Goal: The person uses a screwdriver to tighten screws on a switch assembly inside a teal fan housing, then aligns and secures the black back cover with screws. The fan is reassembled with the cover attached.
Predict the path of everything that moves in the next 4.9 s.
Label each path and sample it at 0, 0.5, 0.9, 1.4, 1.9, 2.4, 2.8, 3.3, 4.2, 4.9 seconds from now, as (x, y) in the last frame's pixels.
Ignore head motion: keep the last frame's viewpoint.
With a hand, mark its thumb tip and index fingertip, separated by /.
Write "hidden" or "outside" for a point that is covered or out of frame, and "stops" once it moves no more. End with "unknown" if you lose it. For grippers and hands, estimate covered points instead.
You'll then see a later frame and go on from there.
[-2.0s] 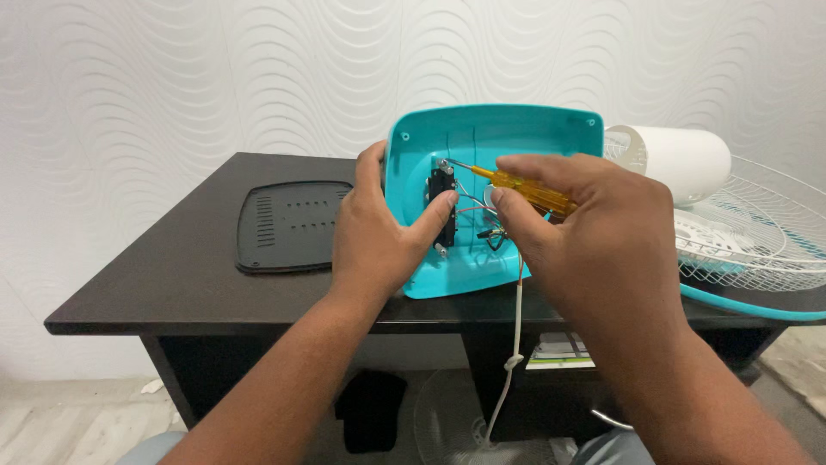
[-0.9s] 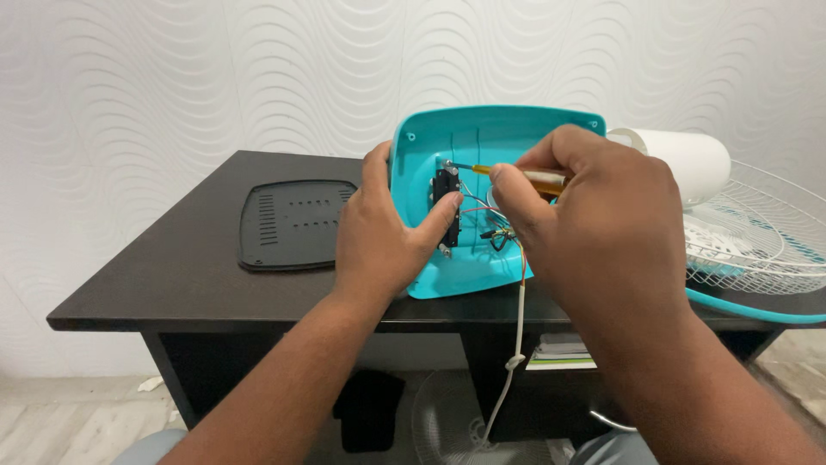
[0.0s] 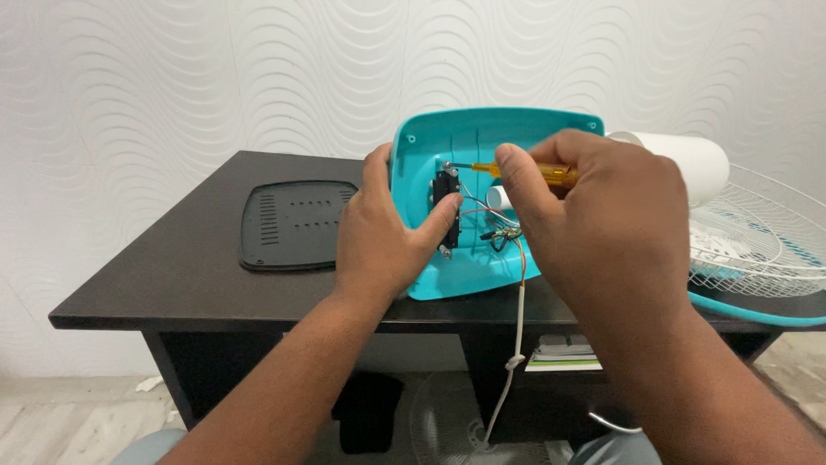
yellow-handled screwdriver: (539, 173) (537, 166) (521, 161) (502, 167) (533, 156) (524, 159) (519, 160) (541, 160) (523, 173) (520, 183)
right hand: (506, 159)/(534, 183) (506, 167)/(537, 175) (499, 170)/(526, 135) (511, 153)/(549, 188) (501, 153)/(515, 146) (498, 169)/(529, 158) (495, 175)/(522, 137) (508, 155)/(535, 157) (506, 183)/(531, 167) (498, 197)/(529, 163)

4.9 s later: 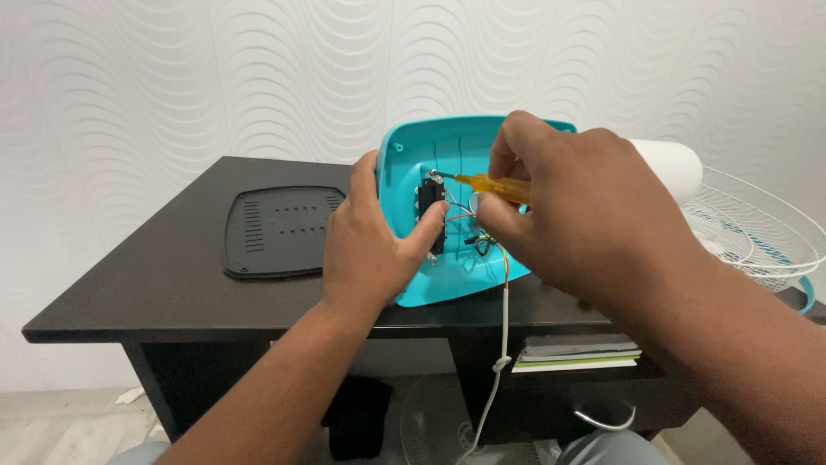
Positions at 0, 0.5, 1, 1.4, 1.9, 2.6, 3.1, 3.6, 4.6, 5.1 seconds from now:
yellow-handled screwdriver: (498, 187) (493, 206) (513, 184) (510, 186) (478, 181) (492, 178) (494, 186) (471, 181) (492, 182) (474, 186)
teal fan base housing: (472, 208) (493, 202) (481, 209) stops
left hand: (443, 209)/(384, 154) (457, 218)/(398, 148) (449, 212)/(385, 149) (447, 212)/(384, 153) (450, 220)/(389, 157) stops
right hand: (477, 201)/(507, 168) (455, 197)/(478, 208) (490, 184)/(501, 174) (486, 190)/(497, 176) (500, 172)/(524, 198) (482, 185)/(503, 179) (477, 196)/(506, 168) (489, 180)/(536, 222) (493, 206)/(519, 168) (482, 208)/(494, 196)

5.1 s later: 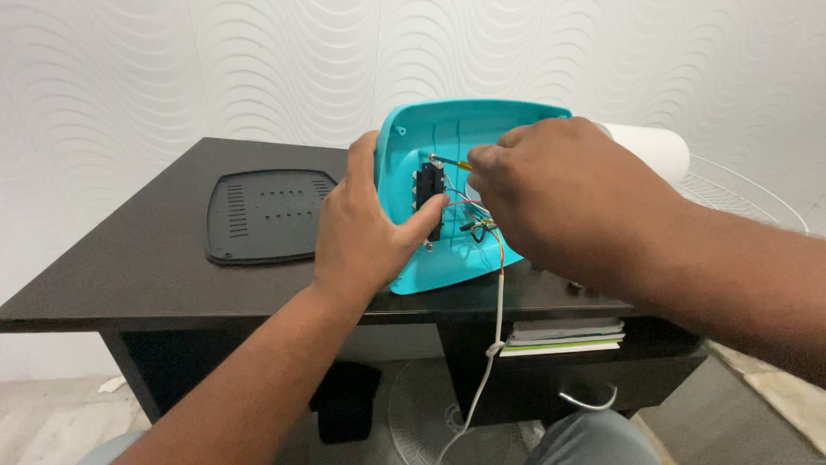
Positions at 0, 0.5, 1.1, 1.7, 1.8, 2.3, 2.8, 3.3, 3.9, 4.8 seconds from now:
yellow-handled screwdriver: (465, 165) (461, 164) (453, 158) (457, 170) (454, 173) (481, 232) (455, 242) (471, 246) (455, 240) (542, 225)
left hand: (442, 201)/(384, 133) (441, 199)/(382, 133) (435, 200)/(379, 139) (432, 201)/(376, 137) (433, 198)/(373, 133) (422, 186)/(372, 136) (419, 196)/(382, 163) (418, 194)/(388, 168) (412, 188)/(395, 169) (414, 182)/(343, 122)
right hand: (473, 188)/(485, 176) (484, 176)/(483, 196) (470, 167)/(475, 179) (465, 163)/(464, 197) (460, 166)/(459, 201) (464, 226)/(466, 235) (450, 255)/(451, 263) (487, 243)/(455, 255) (465, 255)/(451, 247) (497, 224)/(512, 237)

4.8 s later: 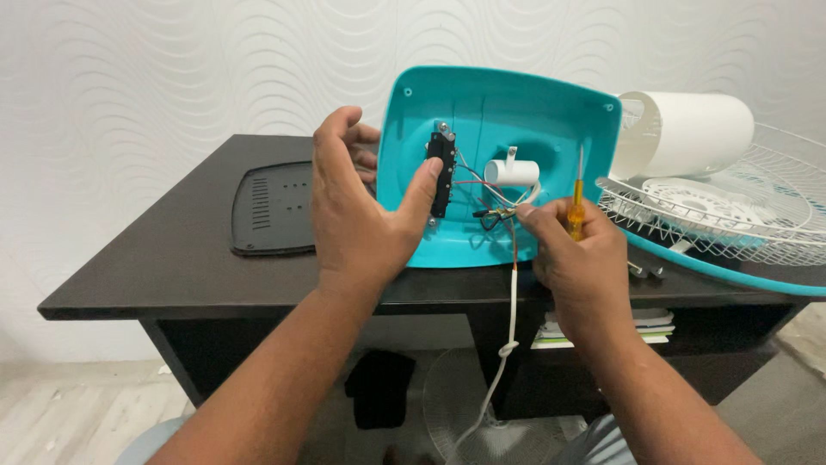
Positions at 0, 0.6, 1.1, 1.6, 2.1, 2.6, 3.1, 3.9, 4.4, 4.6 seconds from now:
yellow-handled screwdriver: (576, 209) (528, 221) (526, 224) (524, 226) (612, 247) (688, 264) (653, 263) (662, 268) stops
white power cord with red lead wire: (514, 300) (506, 303) (517, 310) (516, 309) (514, 303) (517, 306) (518, 307) (515, 347) (515, 331) (515, 330)
left hand: (433, 167)/(356, 107) (458, 247)/(454, 229) (466, 223)/(469, 216) (452, 233)/(457, 233) (445, 232)/(451, 236) (446, 236)/(452, 239) (440, 234)/(450, 235) (422, 211)/(427, 249) (458, 242)/(452, 225) (454, 239)/(456, 233)
right hand: (526, 209)/(543, 223) (500, 227)/(497, 239) (502, 234)/(501, 255) (499, 239)/(503, 250) (621, 271)/(633, 262) (716, 292)/(710, 261) (687, 276)/(692, 255) (455, 248)/(454, 238) stops

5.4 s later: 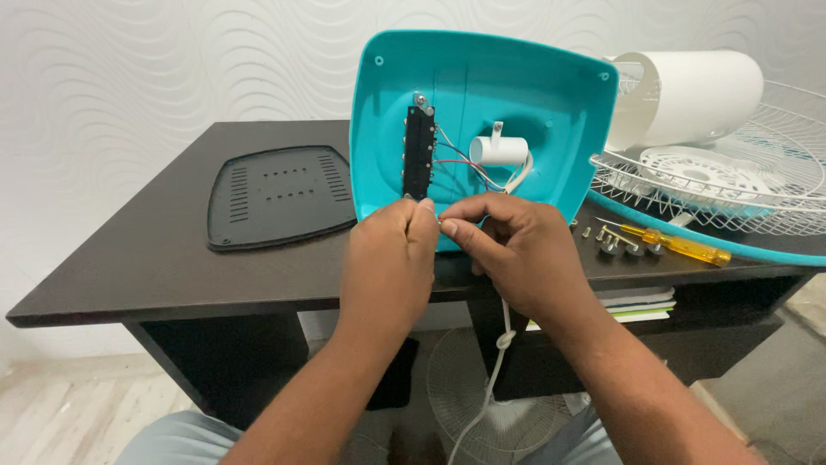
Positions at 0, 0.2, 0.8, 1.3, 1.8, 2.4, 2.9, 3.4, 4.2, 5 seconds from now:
white power cord with red lead wire: (506, 314) (504, 313) (499, 318) (481, 309) (480, 307) (478, 312) (478, 311) (478, 316) (480, 311) (478, 301)
left hand: (432, 201)/(424, 232) (423, 198)/(416, 266) (418, 164)/(393, 156) (414, 169)/(392, 173) (401, 168)/(389, 179) (402, 169)/(395, 172) (403, 168)/(398, 170) (402, 171)/(399, 175) (405, 167)/(400, 174) (423, 216)/(415, 187)
right hand: (450, 228)/(447, 222) (454, 223)/(451, 217) (451, 204)/(450, 217) (449, 199)/(448, 194) (443, 185)/(442, 178) (442, 185)/(442, 180) (442, 185)/(440, 178) (442, 186)/(443, 178) (439, 189)/(437, 183) (438, 198)/(434, 193)

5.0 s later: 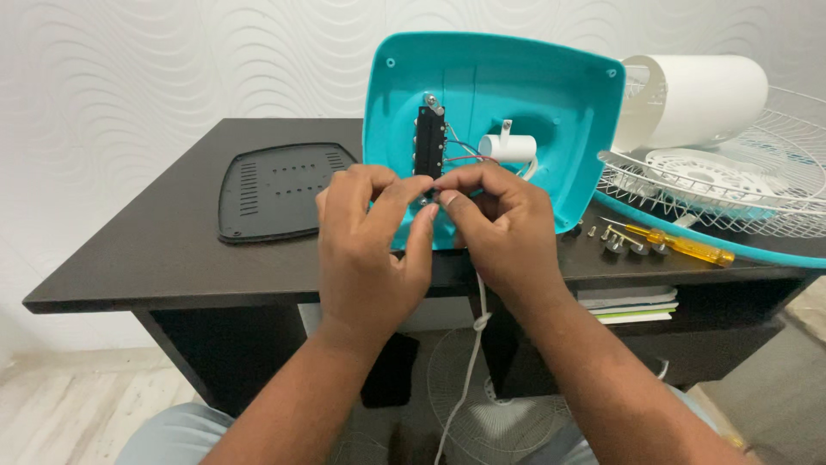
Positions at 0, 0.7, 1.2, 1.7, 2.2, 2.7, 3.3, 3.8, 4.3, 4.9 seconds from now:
white power cord with red lead wire: (483, 297) (481, 299) (481, 304) (481, 305) (478, 307) (474, 306) (475, 304) (476, 306) (467, 299) (465, 292)
left hand: (429, 213)/(423, 185) (414, 207)/(421, 191) (421, 213)/(425, 201) (418, 213)/(424, 203) (403, 207)/(408, 225) (397, 192)/(399, 249) (411, 215)/(413, 201) (407, 211)/(407, 219) (388, 192)/(379, 226) (420, 158)/(391, 158)
right hand: (444, 196)/(441, 191) (436, 202)/(435, 196) (433, 208)/(432, 201) (435, 211)/(432, 204) (421, 215)/(418, 201) (423, 215)/(421, 208) (425, 213)/(431, 209) (422, 216)/(423, 208) (429, 201)/(432, 200) (454, 181)/(452, 187)

